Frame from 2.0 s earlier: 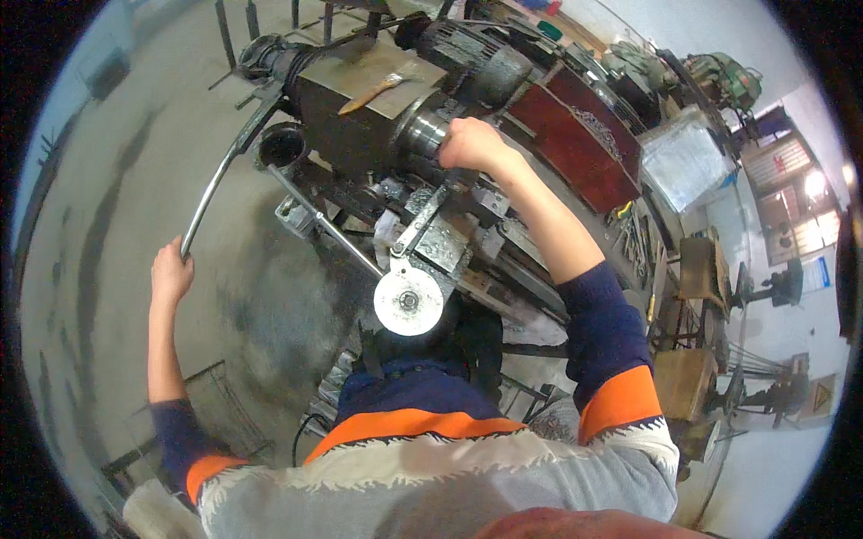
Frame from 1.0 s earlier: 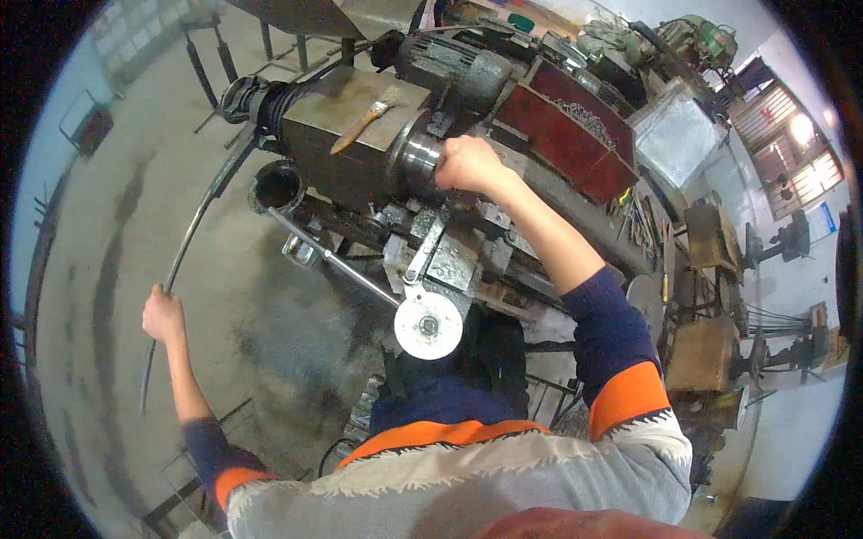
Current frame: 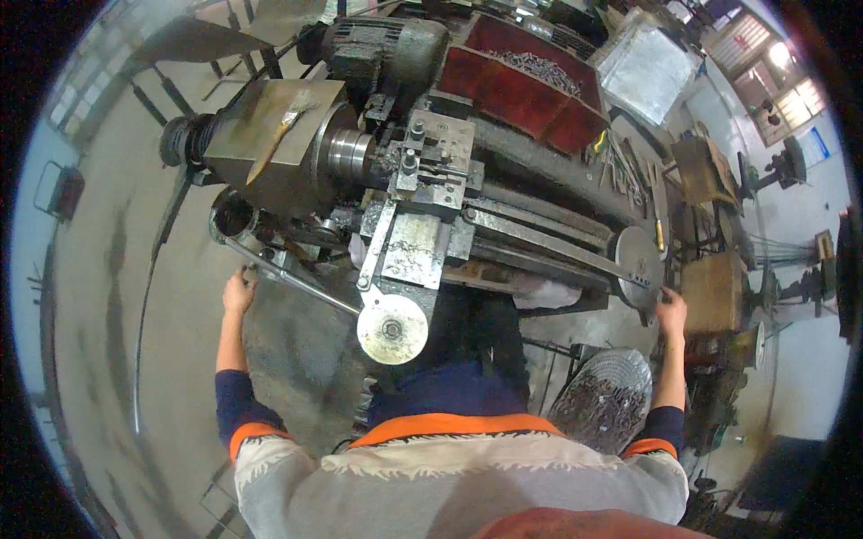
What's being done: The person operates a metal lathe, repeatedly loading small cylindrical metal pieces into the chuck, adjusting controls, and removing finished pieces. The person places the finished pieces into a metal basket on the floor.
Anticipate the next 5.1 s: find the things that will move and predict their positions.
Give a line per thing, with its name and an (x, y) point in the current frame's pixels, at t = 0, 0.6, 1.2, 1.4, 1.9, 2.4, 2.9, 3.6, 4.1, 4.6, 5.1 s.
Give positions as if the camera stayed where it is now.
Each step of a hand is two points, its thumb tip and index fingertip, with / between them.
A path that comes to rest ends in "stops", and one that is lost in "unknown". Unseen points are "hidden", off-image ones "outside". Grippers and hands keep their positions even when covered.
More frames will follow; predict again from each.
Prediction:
long curved steel clamping lever: (154, 256) (154, 256) (154, 256) (154, 256) (154, 256) (154, 256) (154, 256) (154, 256) (154, 256) (154, 256) (145, 297)
steel cross-slide lever with white disc: (290, 279) (300, 280) (306, 283) (306, 282) (296, 280) (290, 351) (287, 340) (285, 351) stops
steel feed lever with gray disc: (666, 342) (663, 330) (652, 354) (652, 354) (668, 334) (658, 344) (650, 343) (673, 319) (680, 348) stops
left hand: (253, 282)/(243, 266) (247, 228)/(245, 237) (254, 232)/(248, 232) (254, 229)/(254, 232) (239, 233)/(240, 240) (222, 351)/(218, 352) (221, 334)/(220, 334) (210, 349)/(209, 352) (268, 263)/(257, 256) (270, 267)/(262, 259) (137, 318)/(132, 324)
right hand: (657, 304)/(664, 286) (663, 356)/(670, 352) (644, 378)/(649, 381) (643, 379)/(649, 378) (663, 341)/(669, 340) (654, 357)/(658, 362) (645, 365)/(649, 371) (670, 328)/(677, 332) (626, 360)/(638, 349) (649, 293)/(651, 282) (378, 165)/(374, 158)

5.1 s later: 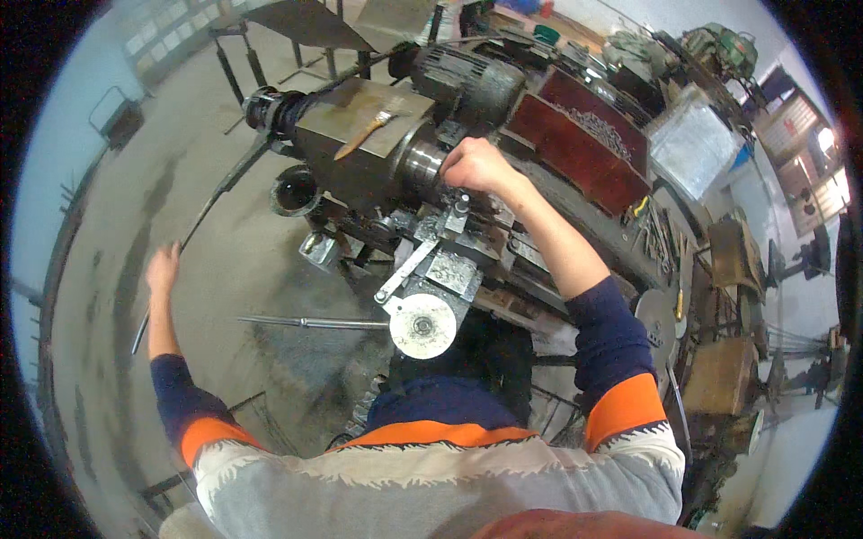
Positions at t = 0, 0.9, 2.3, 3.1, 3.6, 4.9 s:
long curved steel clamping lever: (196, 226) (229, 250) (193, 217) (227, 189) stops
steel cross-slide lever with white disc: (310, 322) (310, 322) (310, 322) (310, 322) (315, 314) (322, 307)
left hand: (177, 244)/(170, 249) (435, 179)/(452, 193) (172, 241)/(172, 239) (308, 234)/(308, 231) (257, 278)/(254, 273) (249, 270)/(246, 268)
right hand: (452, 179)/(449, 173) (456, 224)/(442, 198) (465, 185)/(476, 178) (622, 270)/(619, 252) (668, 407)/(676, 399) (660, 419)/(665, 425)

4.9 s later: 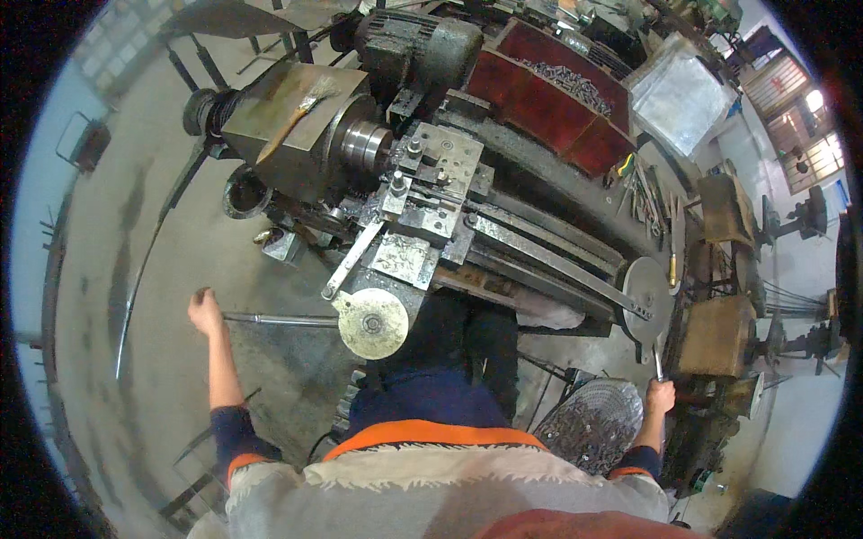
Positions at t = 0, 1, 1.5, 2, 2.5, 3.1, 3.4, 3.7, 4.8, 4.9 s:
long curved steel clamping lever: (156, 232) (156, 232) (156, 232) (156, 232) (156, 232) (156, 232) (151, 235) (165, 254) (181, 257) (181, 257)
steel cross-slide lever with white disc: (274, 319) (300, 264) (291, 256) (278, 262) stops
steel feed lever with gray disc: (658, 367) (658, 364) (679, 375) stops
left hand: (208, 289)/(206, 287) (248, 196)/(243, 192) (235, 199)/(238, 196) (252, 241)/(242, 231) (280, 229)/(273, 243) (274, 251)/(273, 243) (140, 241)/(136, 236) (178, 271)/(164, 279) (444, 261)/(457, 240) (442, 260)/(454, 242)
right hand: (657, 381)/(663, 386) (658, 377)/(664, 381) (654, 371)/(678, 362) (617, 390)/(631, 382) (618, 379)/(626, 370) (586, 241)/(585, 211) (382, 170)/(383, 155) (380, 165)/(385, 151) (475, 309)/(457, 264) (470, 306)/(456, 261)

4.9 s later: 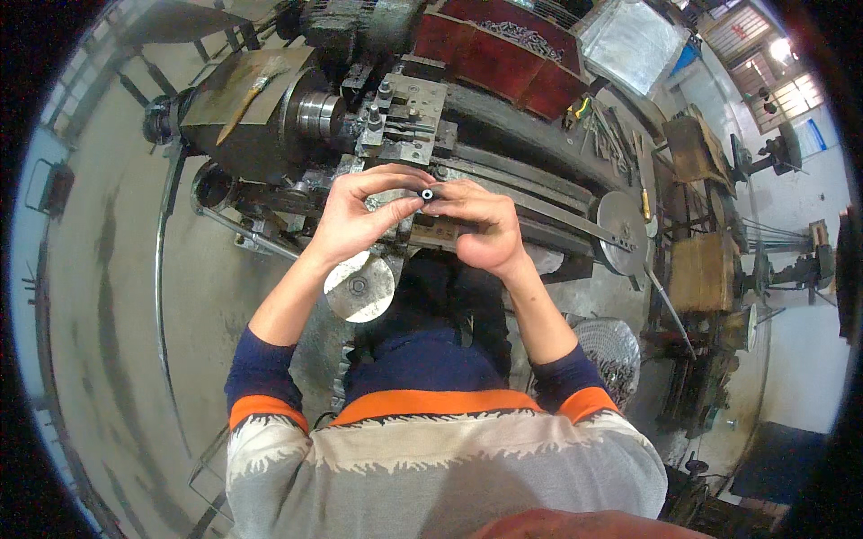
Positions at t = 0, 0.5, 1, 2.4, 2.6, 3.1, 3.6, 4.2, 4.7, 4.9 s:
small cylindrical metal piece: (427, 194) (436, 175) (539, 49) (546, 29) (565, 110) (618, 366) hidden hidden hidden hidden
small cylindrical metal piece: hidden hidden hidden hidden hidden hidden hidden (565, 235) (427, 197) (387, 185)
left hand: (417, 205)/(426, 186) (389, 207)/(392, 188) (305, 216)/(305, 208) (299, 214)/(293, 208) (292, 212)/(285, 207) (276, 208)/(273, 198) (285, 209)/(280, 200) (350, 187)/(347, 173) (426, 200)/(412, 209) (384, 184)/(381, 195)
right hand: (451, 246)/(431, 206) (464, 226)/(445, 188) (527, 78)/(534, 53) (534, 61)/(541, 29) (540, 158)/(548, 124) (609, 373)/(614, 367) (602, 354)/(605, 357) (562, 278)/(559, 243) (451, 257)/(429, 221) (422, 226)/(393, 206)

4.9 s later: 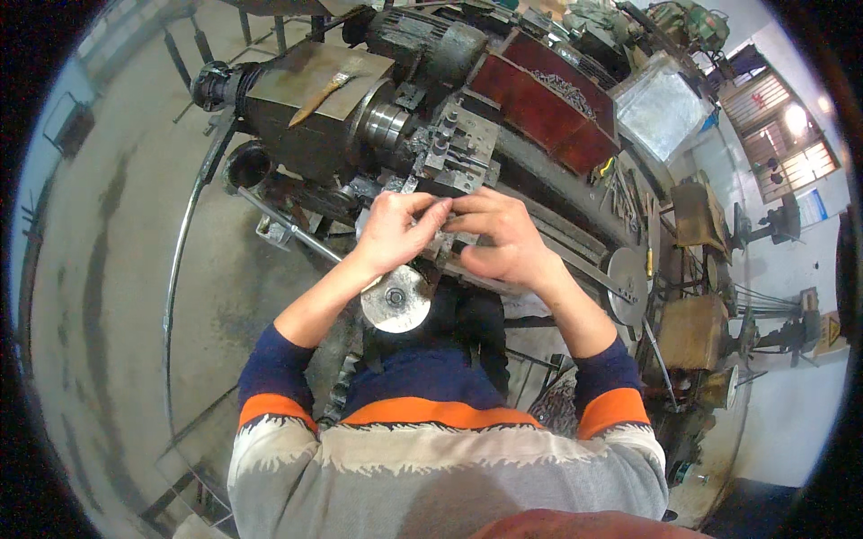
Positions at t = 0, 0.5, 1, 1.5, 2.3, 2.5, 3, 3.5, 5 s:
long curved steel clamping lever: (178, 249) (192, 215) (181, 231) (146, 203) (163, 195) stops
steel cross-slide lever with white disc: (293, 228) (293, 228) (293, 228) (293, 228) (293, 228) (309, 226) (321, 241) (321, 240) (292, 294)
steel feed lever with gray disc: (658, 356) (658, 356) (658, 356) (658, 356) (658, 356) (654, 352) (632, 362) stops
left hand: (447, 205)/(438, 215) (192, 233)/(177, 204) (169, 283)/(163, 272) (129, 234)/(128, 226) (257, 229)/(251, 220) (243, 197)/(241, 202) (265, 184)/(254, 184) (264, 186)/(257, 184) (209, 283)/(203, 281)
right hand: (474, 249)/(452, 226) (425, 153)/(419, 146) (421, 150)/(414, 141) (425, 149)/(424, 141) (641, 301)/(647, 290) (647, 356)/(654, 350) (628, 387)/(633, 389) (617, 392)/(624, 395) (619, 389)/(620, 397)

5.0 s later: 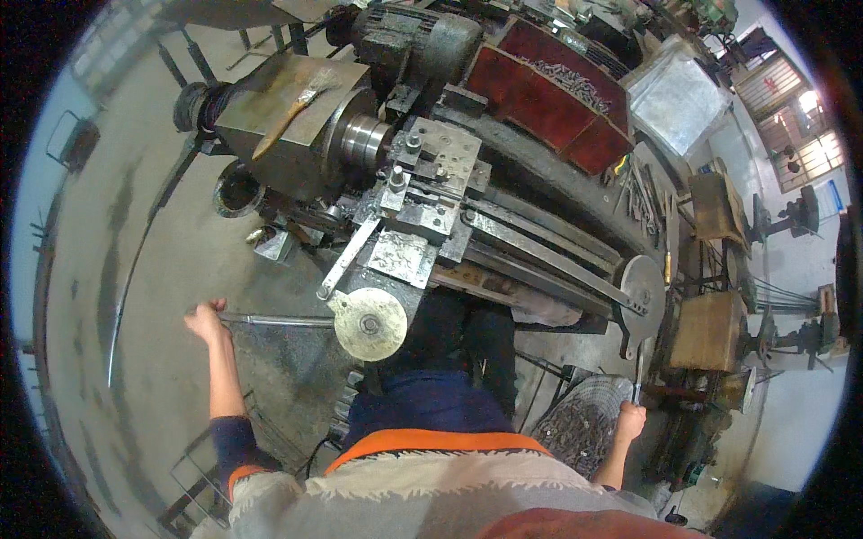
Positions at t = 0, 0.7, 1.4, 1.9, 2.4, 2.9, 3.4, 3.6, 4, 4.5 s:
long curved steel clamping lever: (146, 232) (146, 232) (146, 232) (145, 232) (176, 252) (150, 275) (150, 275) (150, 275) (173, 262) (146, 239)
steel feed lever with gray disc: (639, 377) (668, 355) (674, 379) stops
small cylindrical metal piece: hidden hidden hidden hidden hidden (328, 155) (354, 182) (377, 158) hidden hidden
left hand: (204, 303)/(199, 302) (206, 277)/(199, 273) (269, 237)/(261, 236) (173, 219)/(170, 213) (187, 285)/(171, 297) (312, 150)/(339, 168) (345, 187)/(346, 203) (279, 201)/(282, 199) (181, 305)/(170, 300) (125, 277)/(125, 276)
right hand: (629, 403)/(631, 411) (663, 368)/(677, 367) (642, 359)/(651, 349) (453, 152)/(447, 130) (384, 149)/(389, 143) (340, 205)/(324, 183) (378, 209)/(365, 198) (393, 165)/(388, 155) (391, 153)/(397, 147) (395, 156)/(398, 149)

